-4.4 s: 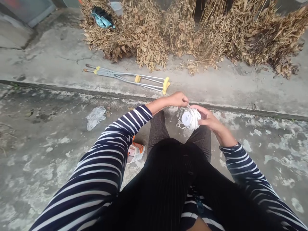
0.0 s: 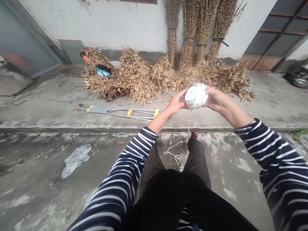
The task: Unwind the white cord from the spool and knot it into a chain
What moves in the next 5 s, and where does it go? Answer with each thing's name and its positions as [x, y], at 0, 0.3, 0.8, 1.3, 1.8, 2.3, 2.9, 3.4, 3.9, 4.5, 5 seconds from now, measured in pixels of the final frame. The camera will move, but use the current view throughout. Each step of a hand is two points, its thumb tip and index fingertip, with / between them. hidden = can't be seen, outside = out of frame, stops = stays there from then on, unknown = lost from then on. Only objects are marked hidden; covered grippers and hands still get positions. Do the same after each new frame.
spool of white cord: hidden [194, 118] [191, 128] [194, 133] [192, 131] [188, 129] [188, 124] [189, 130] [194, 127] [198, 110] [191, 107]
left hand: [192, 101]/[191, 89] [189, 112]/[189, 104] [186, 114]/[185, 115] [184, 123]/[183, 125] [186, 120]/[186, 121] [187, 118]/[185, 119] [185, 120]/[185, 116] [185, 118]/[184, 119] [182, 118]/[182, 121] [187, 123]/[187, 118] [190, 115]/[189, 112]

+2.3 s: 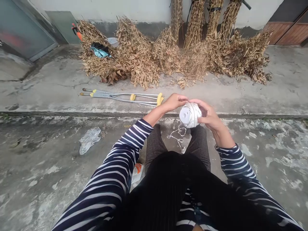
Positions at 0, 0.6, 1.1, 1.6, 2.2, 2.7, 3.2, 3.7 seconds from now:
spool of white cord: [190, 115] [191, 109] [192, 116] [197, 113] [203, 93] [195, 89] [204, 83] [205, 81]
left hand: [190, 103]/[188, 104] [188, 105]/[188, 100] [187, 103]/[187, 104] [184, 102]/[184, 106] [190, 108]/[190, 103] [193, 99]/[193, 96] [192, 104]/[190, 106] [183, 111]/[180, 116]
right hand: [194, 119]/[190, 103] [191, 115]/[194, 98] [196, 123]/[195, 105] [203, 118]/[202, 100] [207, 94]/[207, 80] [199, 90]/[199, 74] [207, 83]/[209, 70] [214, 76]/[206, 68]

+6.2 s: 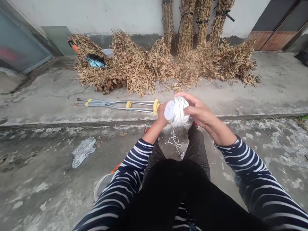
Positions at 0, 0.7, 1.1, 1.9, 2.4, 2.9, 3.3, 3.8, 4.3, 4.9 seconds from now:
spool of white cord: [177, 112] [183, 106] [188, 96] [185, 88] [179, 85] [184, 83] [187, 84] [189, 88] [190, 94] [186, 100]
left hand: [176, 105]/[170, 110] [181, 105]/[180, 106] [181, 115]/[182, 116] [181, 109]/[182, 106] [179, 84]/[178, 83] [181, 95]/[181, 100] [184, 99]/[183, 100] [182, 93]/[183, 90] [180, 88]/[181, 88] [178, 88]/[178, 92]
right hand: [181, 112]/[174, 98] [187, 108]/[184, 93] [189, 97]/[191, 86] [185, 91]/[186, 75] [180, 86]/[179, 69] [188, 81]/[183, 72] [191, 80]/[187, 75] [195, 87]/[187, 77] [197, 92]/[187, 81] [193, 98]/[183, 87]

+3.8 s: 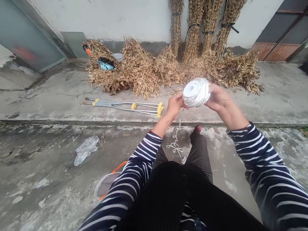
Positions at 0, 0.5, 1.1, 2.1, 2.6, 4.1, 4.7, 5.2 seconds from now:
spool of white cord: [196, 93] [197, 98] [192, 104] [192, 94] [194, 93] [192, 141] stops
knotted white cord strand: [176, 139] [177, 140] [177, 142] [174, 140] [176, 139] [175, 149] [179, 146] [177, 144]
left hand: [189, 97]/[189, 95] [187, 93]/[188, 93] [184, 93]/[184, 96] [182, 108]/[181, 110] [182, 123]/[182, 126] [182, 124]/[180, 124] [188, 131]/[188, 131] [183, 121]/[184, 124]
right hand: [202, 92]/[194, 83] [203, 96]/[194, 87] [199, 102]/[190, 91] [196, 92]/[192, 81] [193, 95]/[197, 84] [191, 137]/[182, 136] [192, 135]/[185, 133] [193, 137]/[183, 135]

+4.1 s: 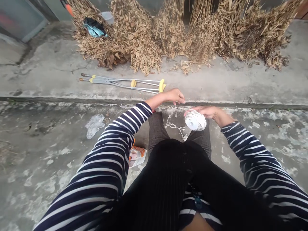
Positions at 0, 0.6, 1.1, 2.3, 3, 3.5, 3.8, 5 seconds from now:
spool of white cord: [195, 121] [196, 118] [197, 119] [209, 118] [199, 118] [197, 110] [201, 104] [191, 115]
left hand: [186, 103]/[183, 103] [192, 111]/[192, 110] [188, 99]/[188, 102] [184, 101]/[189, 93] [199, 101]/[198, 104] [184, 101]/[181, 102] [184, 116]/[184, 116] [182, 94]/[183, 96]
right hand: [195, 117]/[185, 116] [196, 115]/[189, 113] [197, 117]/[186, 114] [205, 111]/[192, 110] [199, 114]/[188, 111] [198, 108]/[188, 104] [200, 107]/[191, 100] [196, 113]/[184, 99]

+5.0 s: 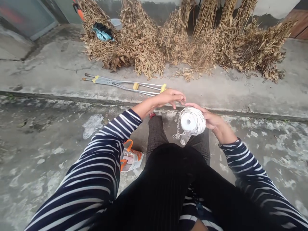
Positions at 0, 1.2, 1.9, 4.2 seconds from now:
spool of white cord: [192, 121] [193, 123] [202, 106] [229, 39]
left hand: [184, 101]/[185, 103] [189, 112]/[184, 115] [195, 104]/[195, 106] unknown
right hand: [198, 120]/[186, 106] [199, 122]/[188, 109] [205, 99]/[196, 94] [239, 21]/[232, 24]

